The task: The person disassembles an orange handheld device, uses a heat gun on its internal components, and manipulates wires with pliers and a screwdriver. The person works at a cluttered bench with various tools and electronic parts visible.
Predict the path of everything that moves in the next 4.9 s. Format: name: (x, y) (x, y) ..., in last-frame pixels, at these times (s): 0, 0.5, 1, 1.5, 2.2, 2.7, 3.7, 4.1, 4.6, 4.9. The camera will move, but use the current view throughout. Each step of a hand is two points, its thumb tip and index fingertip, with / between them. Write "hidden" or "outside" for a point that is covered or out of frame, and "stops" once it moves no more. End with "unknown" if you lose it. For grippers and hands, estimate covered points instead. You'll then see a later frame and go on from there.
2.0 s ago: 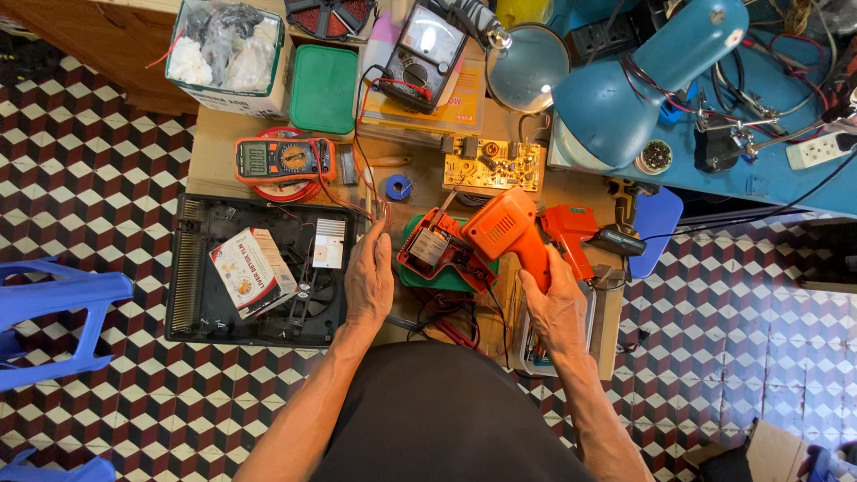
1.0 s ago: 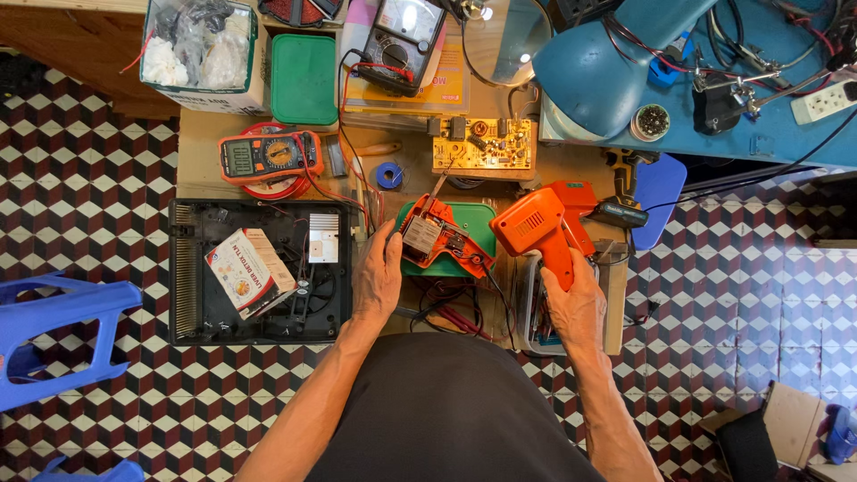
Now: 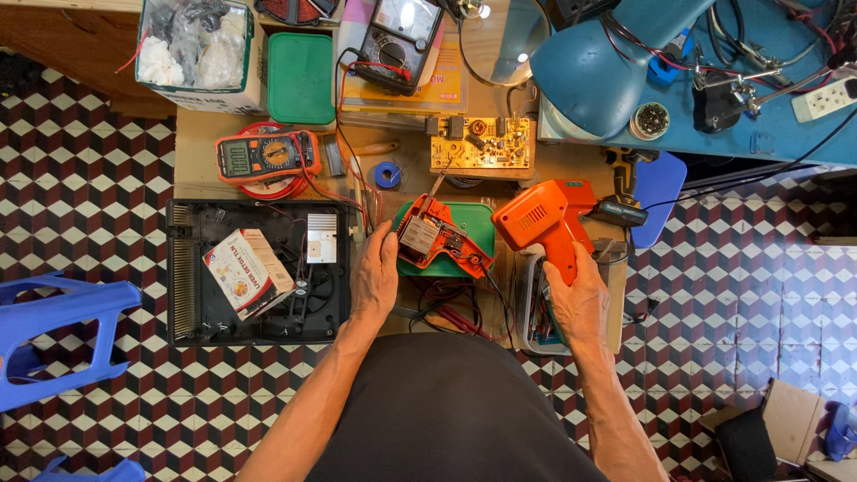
orange vented soldering gun casing half: (540, 222) (541, 222) (540, 220) (540, 223) (538, 222) (539, 223) (537, 223) (534, 221) (469, 234) (439, 241)
right hand: (548, 265)/(574, 242) (549, 263)/(577, 240) (548, 262)/(575, 240) (547, 264)/(575, 240) (548, 264)/(574, 240) (547, 263)/(574, 240) (546, 264)/(573, 242) (544, 262)/(571, 240) (495, 271)/(513, 237) (470, 277)/(483, 242)

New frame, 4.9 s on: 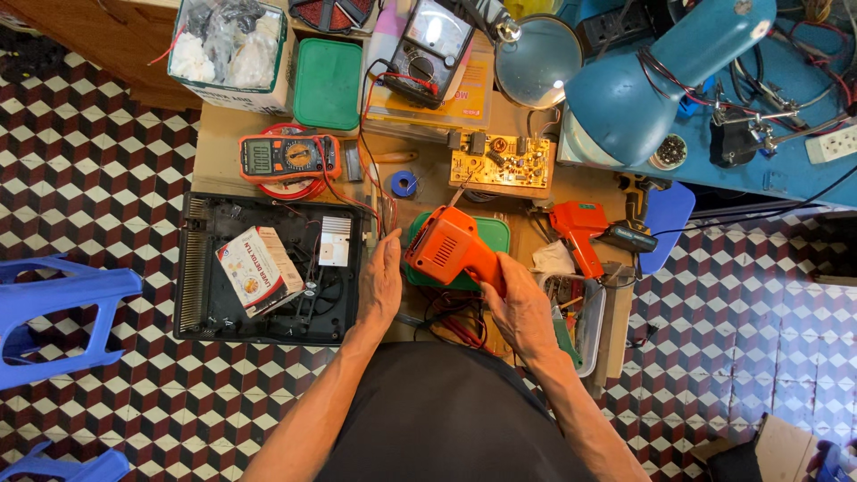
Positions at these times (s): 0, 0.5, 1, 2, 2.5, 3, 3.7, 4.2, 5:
left hand: (394, 241)/(398, 230) (411, 244)/(409, 231) (412, 243)/(410, 231) (421, 248)/(411, 232) (423, 251)/(411, 233) (425, 253)/(413, 234) (421, 253)/(409, 239) (419, 251)/(408, 240) (426, 246)/(412, 237)

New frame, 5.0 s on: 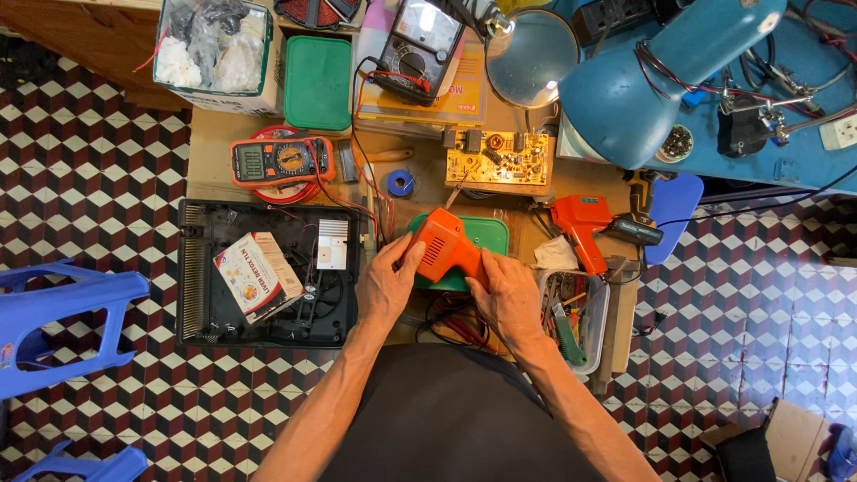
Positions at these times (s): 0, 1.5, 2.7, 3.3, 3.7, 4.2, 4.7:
orange vented soldering gun casing half: (447, 248) (441, 246) (444, 258) (457, 241) (452, 226) (441, 229) (433, 241)
orange soldering gun body with transformer and cord: (445, 252) (437, 250) (441, 262) (454, 247) (448, 231) (437, 241) (429, 251)
left hand: (422, 248)/(408, 238) (434, 265)/(406, 251) (424, 273)/(412, 255) (426, 244)/(429, 227) (402, 218)/(426, 216) (432, 212)/(438, 227) (418, 235)/(424, 219)
right hand: (471, 282)/(485, 249) (461, 281)/(486, 240) (473, 267)/(467, 274) (469, 259)/(459, 260) (468, 255)/(471, 230) (469, 259)/(464, 229) (465, 279)/(460, 225)

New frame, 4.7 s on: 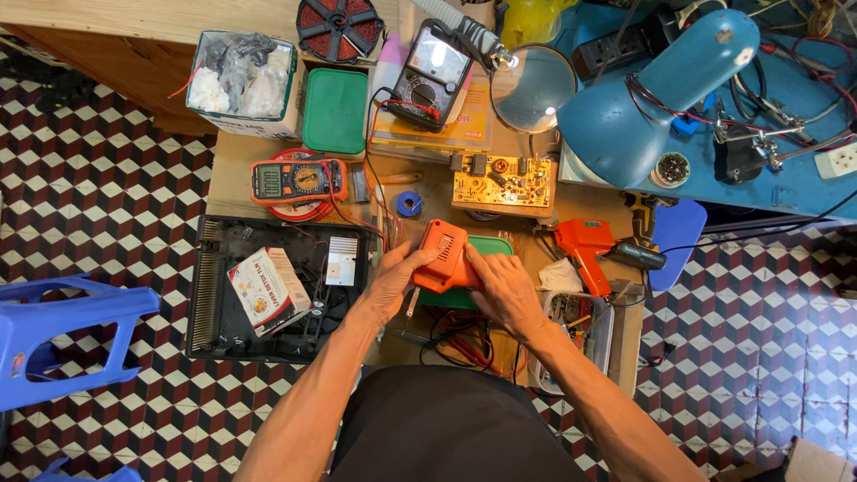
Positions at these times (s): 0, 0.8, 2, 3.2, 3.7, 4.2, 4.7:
orange vented soldering gun casing half: (446, 258) (454, 263) (460, 258) (451, 276) (462, 264) stops
left hand: (432, 252)/(438, 238) (435, 257)/(438, 239) (444, 249)/(438, 226) (427, 267)/(419, 243) (442, 255)/(434, 231) stops
right hand: (476, 296)/(472, 243) (502, 298)/(504, 262) (495, 298)/(503, 265) (486, 320)/(492, 287) (497, 308)/(505, 275) (497, 319)/(507, 285) (492, 313)/(502, 279)

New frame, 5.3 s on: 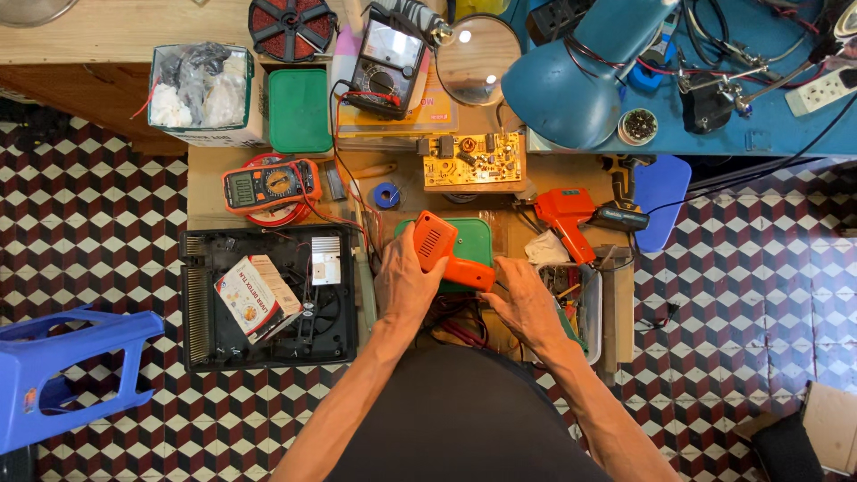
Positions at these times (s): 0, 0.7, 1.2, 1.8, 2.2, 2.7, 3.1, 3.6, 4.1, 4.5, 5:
left hand: (445, 260)/(411, 221) (443, 256)/(411, 225) (471, 286)/(480, 271) (476, 290)/(483, 268) (478, 290)/(485, 267) (481, 290)/(490, 265) (481, 288)/(490, 263) (484, 299)/(499, 261) (435, 283)/(398, 248) (435, 278)/(399, 240) (429, 279)/(396, 240)

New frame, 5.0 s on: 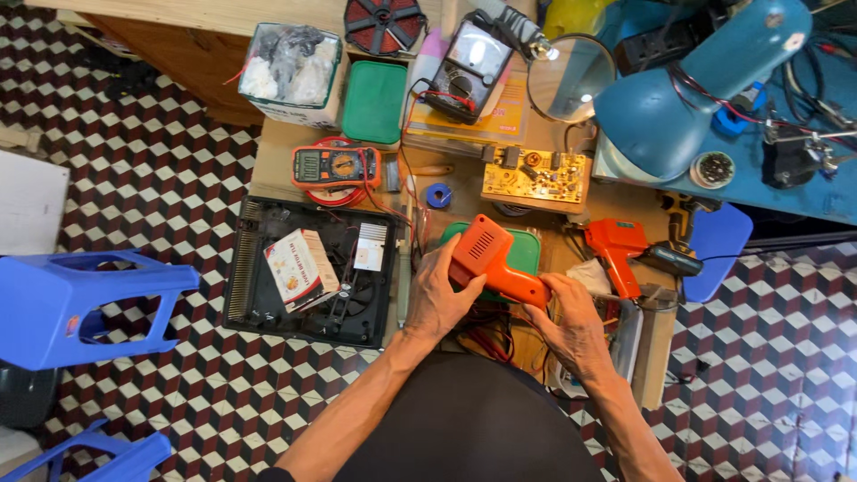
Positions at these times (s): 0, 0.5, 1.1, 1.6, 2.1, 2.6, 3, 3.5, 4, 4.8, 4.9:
orange vented soldering gun casing half: (491, 258) (490, 256) (506, 242) (516, 237) (581, 242) (588, 276) (601, 271) stops
left hand: (483, 279)/(457, 234) (489, 272)/(464, 235) (434, 250)/(444, 248) (507, 279)/(508, 280) (513, 275)/(518, 280) (513, 278)/(516, 287) (507, 278)/(512, 284) (509, 281)/(512, 289) (508, 280)/(508, 284) (500, 275)/(505, 281) (499, 274)/(505, 280)
right hand: (529, 311)/(545, 276) (517, 305)/(526, 264) (526, 284)/(522, 255) (537, 278)/(535, 250) (605, 289)/(598, 263) (619, 295)/(628, 280) (554, 308)/(545, 306) (557, 301)/(556, 300) (554, 296)/(551, 297) (560, 303)/(552, 304) (560, 303)/(551, 302)

